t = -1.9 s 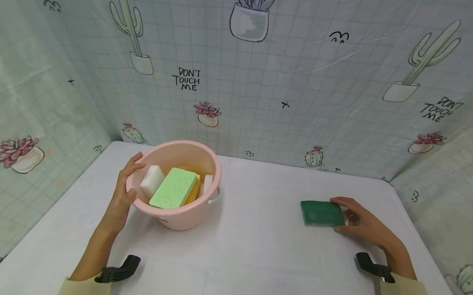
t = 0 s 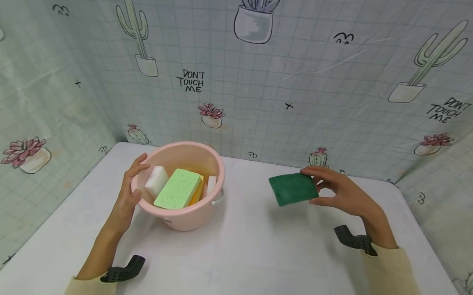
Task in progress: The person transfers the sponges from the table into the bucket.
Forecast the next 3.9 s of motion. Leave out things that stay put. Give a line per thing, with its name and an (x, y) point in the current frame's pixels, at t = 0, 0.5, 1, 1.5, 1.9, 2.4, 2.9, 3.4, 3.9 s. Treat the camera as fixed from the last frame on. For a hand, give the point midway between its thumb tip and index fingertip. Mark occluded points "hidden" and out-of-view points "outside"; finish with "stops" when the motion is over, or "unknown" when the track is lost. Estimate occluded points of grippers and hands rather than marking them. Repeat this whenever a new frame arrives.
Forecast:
dark green scouring pad: (293, 188) (270, 177) (244, 168) (212, 165) (191, 170) (181, 182) (174, 187) stops
right hand: (306, 188) (283, 174) (257, 163) (226, 158) (204, 162) (190, 173) (179, 178) (176, 175) (180, 164)

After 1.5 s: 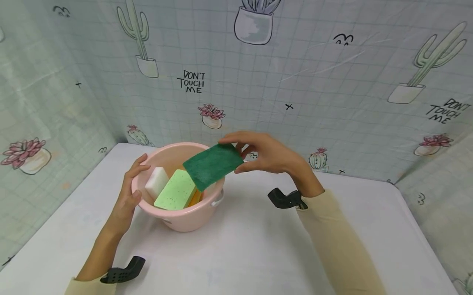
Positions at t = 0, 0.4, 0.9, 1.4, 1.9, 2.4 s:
dark green scouring pad: (213, 166) (191, 171) (182, 183) (174, 188) stops
right hand: (226, 159) (205, 163) (190, 173) (179, 179) (177, 175) (180, 165)

